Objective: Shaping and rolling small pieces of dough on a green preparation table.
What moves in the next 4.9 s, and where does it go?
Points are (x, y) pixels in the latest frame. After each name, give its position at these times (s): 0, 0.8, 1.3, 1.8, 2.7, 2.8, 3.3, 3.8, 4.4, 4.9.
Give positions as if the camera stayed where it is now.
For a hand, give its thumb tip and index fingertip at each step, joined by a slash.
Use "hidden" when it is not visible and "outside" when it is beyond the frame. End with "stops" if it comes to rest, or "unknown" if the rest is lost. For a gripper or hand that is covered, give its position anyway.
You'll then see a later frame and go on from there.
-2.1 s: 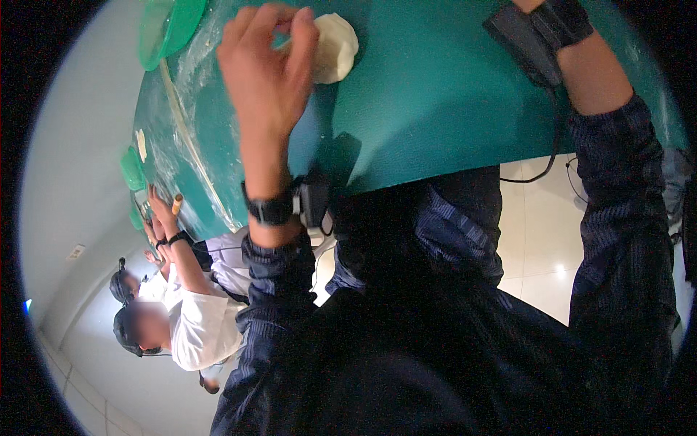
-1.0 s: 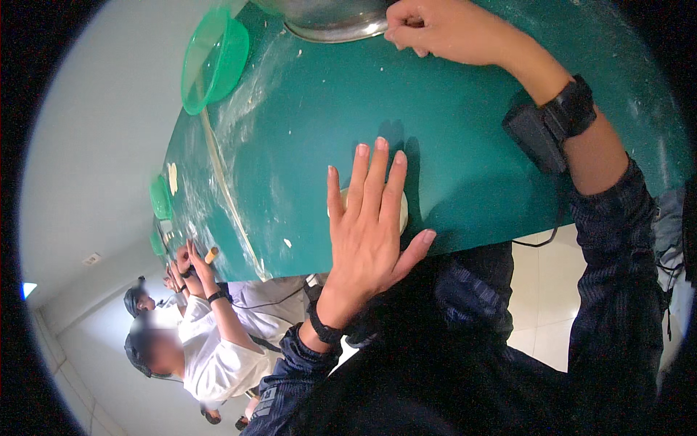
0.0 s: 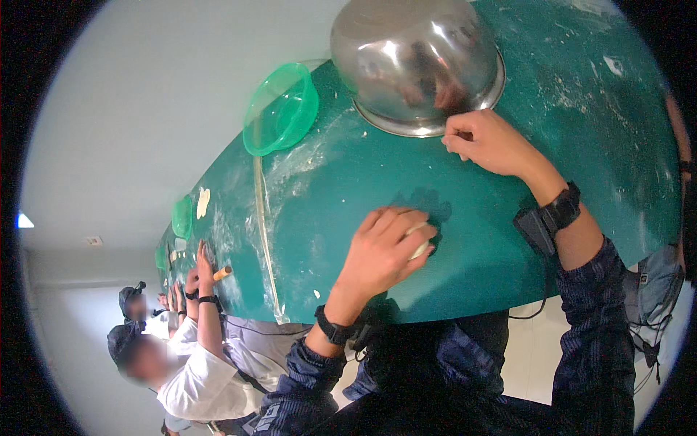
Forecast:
small piece of pale dough: (409, 240) (364, 241) (370, 207) (362, 268) (383, 222) (384, 229) (383, 284) (366, 282) (380, 265) (394, 250)
left hand: (423, 255)/(430, 232) (391, 252)/(370, 204) (369, 165)/(351, 132) (379, 273)/(363, 246) (381, 174)/(359, 142) (383, 189)/(359, 160) (390, 296)/(377, 269) (384, 290)/(377, 264) (437, 231)/(431, 186) (393, 219)/(383, 194)

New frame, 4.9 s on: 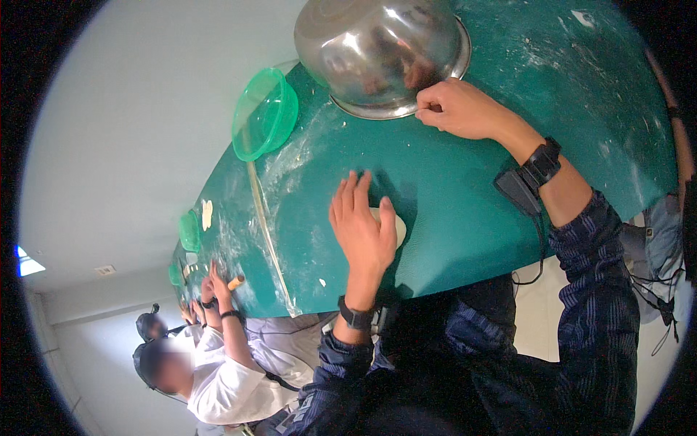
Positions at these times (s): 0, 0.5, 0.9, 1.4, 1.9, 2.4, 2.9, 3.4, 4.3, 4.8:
small piece of pale dough: (386, 229) (389, 268) (403, 256) (399, 214) (398, 248) (386, 261) (390, 210) (392, 243) (397, 197) (392, 236)
left hand: (380, 199)/(368, 176) (397, 281)/(390, 257) (444, 262)/(415, 206) (404, 153)/(385, 121) (415, 252)/(411, 218) (422, 292)/(388, 242) (431, 167)/(399, 123) (420, 254)/(408, 211) (415, 159)/(379, 120) (413, 257)/(375, 213)

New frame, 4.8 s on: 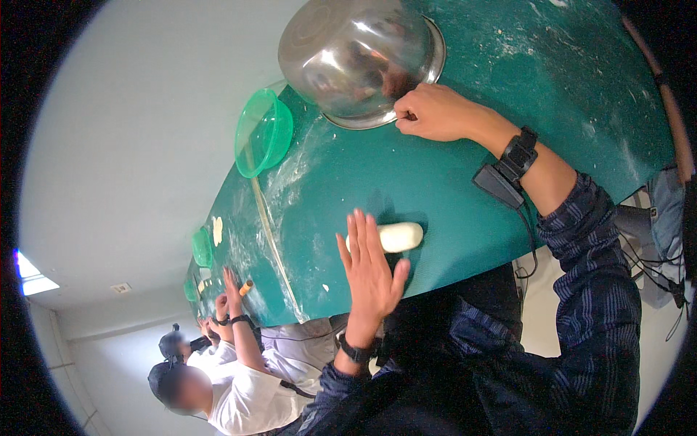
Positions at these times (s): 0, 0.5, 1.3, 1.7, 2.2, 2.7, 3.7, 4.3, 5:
small piece of pale dough: (386, 239) (390, 243) (398, 217) (391, 232) (349, 244) (369, 239) (375, 213) (363, 211) (363, 211)
left hand: (407, 258)/(368, 218) (411, 295)/(376, 229) (404, 229)/(383, 190) (370, 248)/(365, 222) (332, 268)/(338, 234) (406, 270)/(387, 215) (378, 214)/(368, 199) (449, 325)/(429, 329) (466, 311)/(456, 310)
right hand: (402, 126)/(412, 124) (402, 127)/(414, 125) (402, 126)/(413, 125) (400, 124)/(414, 122) (401, 123)/(411, 121) (408, 123)/(419, 121) (409, 124)/(421, 120) (404, 127)/(412, 122) (473, 294)/(475, 304)

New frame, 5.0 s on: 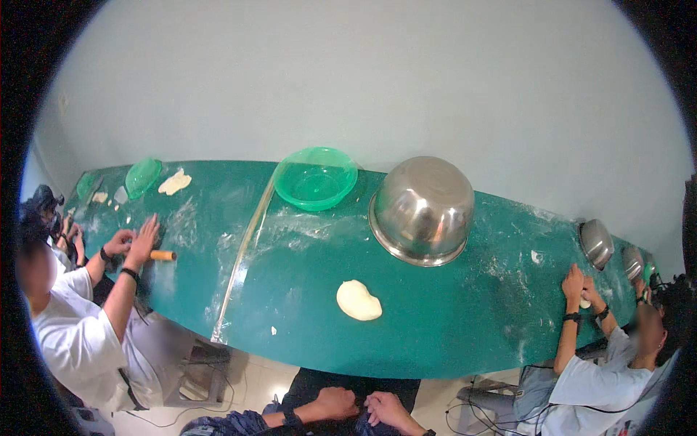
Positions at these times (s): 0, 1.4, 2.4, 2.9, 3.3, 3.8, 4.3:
small piece of pale dough: (358, 301) (362, 304) (347, 308) (338, 309) (352, 313) (347, 316) (366, 320)
left hand: (356, 410)/(344, 407) (369, 311)/(361, 286) (348, 340)/(352, 319) (381, 313)/(387, 285) (360, 295)/(358, 272) (332, 338)/(334, 316) (374, 331)/(380, 301)
right hand: (369, 399)/(365, 407) (398, 360)/(401, 362) (418, 258)/(420, 269) (415, 260)/(421, 265) stops

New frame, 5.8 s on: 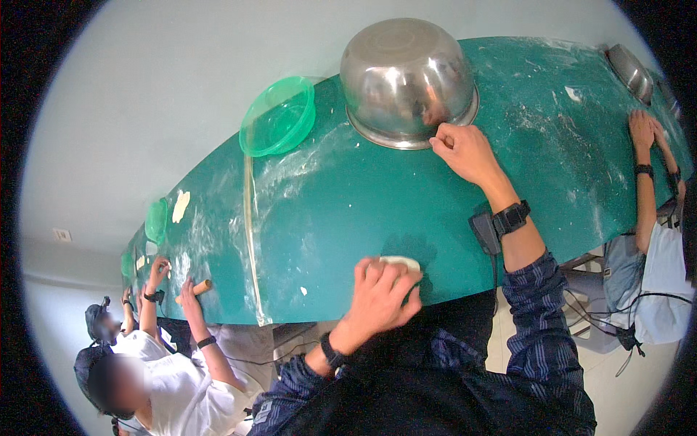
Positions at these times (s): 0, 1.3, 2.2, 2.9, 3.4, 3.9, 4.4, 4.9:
small piece of pale dough: (394, 270) (360, 271) (383, 239) (362, 283) (375, 286) (362, 253) (361, 262) (332, 264)
left hand: (412, 293)/(416, 274) (370, 283)/(369, 261) (411, 213)/(407, 170) (358, 295)/(351, 280) (403, 284)/(388, 248) (415, 231)/(403, 195) (371, 263)/(369, 245) (337, 268)/(334, 249)

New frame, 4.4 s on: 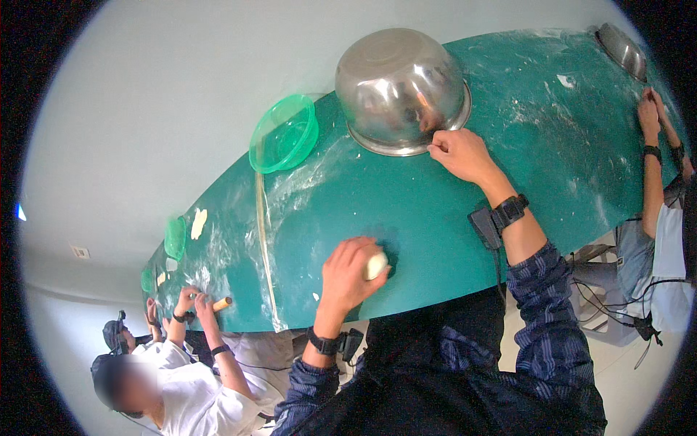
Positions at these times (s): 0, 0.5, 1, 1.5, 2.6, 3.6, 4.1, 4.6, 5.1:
small piece of pale dough: (369, 265) (341, 268) (352, 230) (351, 239) (341, 284) (322, 244) (285, 254) (340, 246) (342, 279)
left hand: (379, 266)/(376, 249) (347, 272)/(343, 254) (369, 229)/(354, 203) (364, 237)/(353, 215) (352, 285)/(333, 271) (330, 234)/(324, 228) (281, 244)/(278, 240) (351, 249)/(343, 227) (358, 310)/(356, 286)

